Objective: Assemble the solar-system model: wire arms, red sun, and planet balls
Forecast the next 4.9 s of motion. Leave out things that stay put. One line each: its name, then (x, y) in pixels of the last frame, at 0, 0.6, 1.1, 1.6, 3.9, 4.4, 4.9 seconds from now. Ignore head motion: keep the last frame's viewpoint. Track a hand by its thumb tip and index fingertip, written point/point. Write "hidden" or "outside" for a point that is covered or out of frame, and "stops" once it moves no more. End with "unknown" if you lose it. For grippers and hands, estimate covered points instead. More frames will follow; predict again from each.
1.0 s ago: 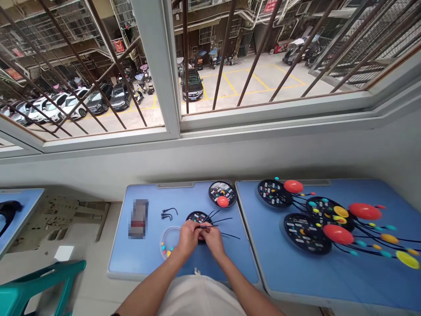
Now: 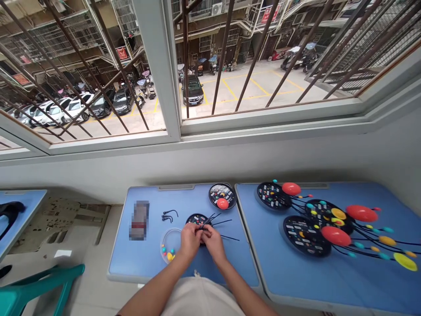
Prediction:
left hand: (198, 231)/(202, 231) (197, 230)/(200, 230) (169, 216)/(171, 214) (176, 213)/(176, 214) unknown
right hand: (199, 227)/(197, 227) (205, 230)/(206, 236) (212, 238)/(214, 243) (209, 240)/(212, 245) unknown

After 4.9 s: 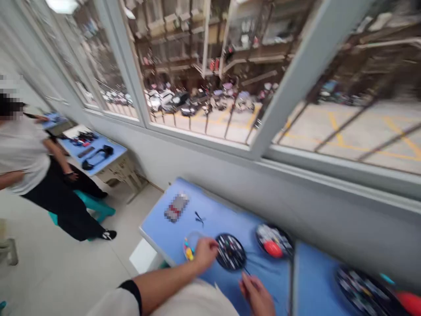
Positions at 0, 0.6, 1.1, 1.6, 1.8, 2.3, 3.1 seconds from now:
short black wire arm: (199, 216) (203, 217) (219, 242) (240, 262) (242, 253) stops
left hand: (219, 245)/(217, 239) (202, 215)/(201, 212) (218, 244)/(222, 242) (235, 263)/(239, 265) (234, 253)/(238, 254) stops
right hand: (244, 270)/(240, 269) (244, 284)/(249, 299) (237, 272)/(238, 276) (245, 260)/(242, 263) (247, 254)/(244, 252) stops

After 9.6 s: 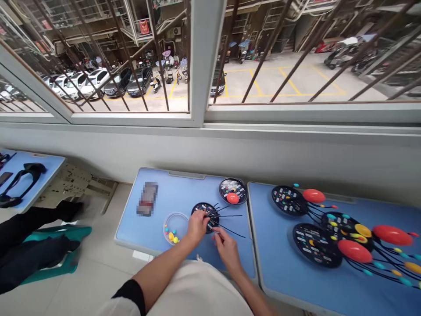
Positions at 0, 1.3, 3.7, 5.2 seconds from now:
clear plastic bowl: (176, 228) (176, 228) (176, 228) (175, 212)
large yellow planet ball: (176, 240) (176, 240) (176, 240) (202, 231)
left hand: (207, 218)/(210, 216) (166, 225)/(166, 223) (163, 228)/(165, 224) (169, 217)/(165, 207)
right hand: (215, 234)/(211, 230) (218, 226)/(217, 229) (210, 243)/(210, 242) (205, 229)/(202, 230)

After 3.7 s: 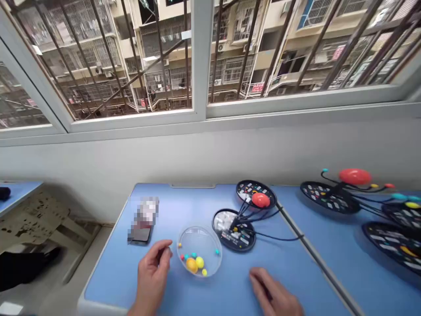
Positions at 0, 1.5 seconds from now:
clear plastic bowl: (199, 251) (184, 223)
large yellow planet ball: (200, 262) (233, 248)
left hand: (170, 249)/(171, 245) (176, 230)/(168, 223)
right hand: (252, 278)/(249, 278) (235, 249)/(231, 252)

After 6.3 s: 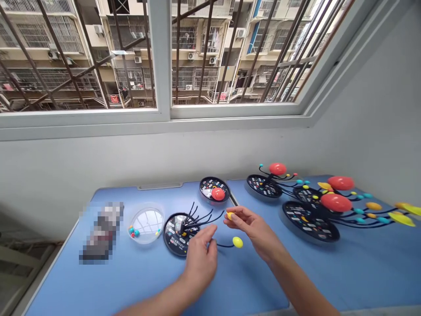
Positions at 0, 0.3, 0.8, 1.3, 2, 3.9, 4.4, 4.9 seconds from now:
small teal planet ball: (137, 233) (137, 233) (137, 233) (137, 233) (137, 233) (137, 233) (143, 229) (151, 225)
left hand: (212, 242)/(219, 226) (218, 226)/(221, 211) (223, 224)/(230, 220) (227, 225)/(236, 229) (226, 227)/(235, 231) (117, 252)/(127, 246) (134, 237)/(141, 237) (152, 218)/(150, 222)
right hand: (230, 213)/(227, 211) (236, 209)/(233, 208) (231, 213)/(227, 212) (227, 218)/(226, 215) (223, 223)/(224, 218) (132, 277)/(118, 284) unknown

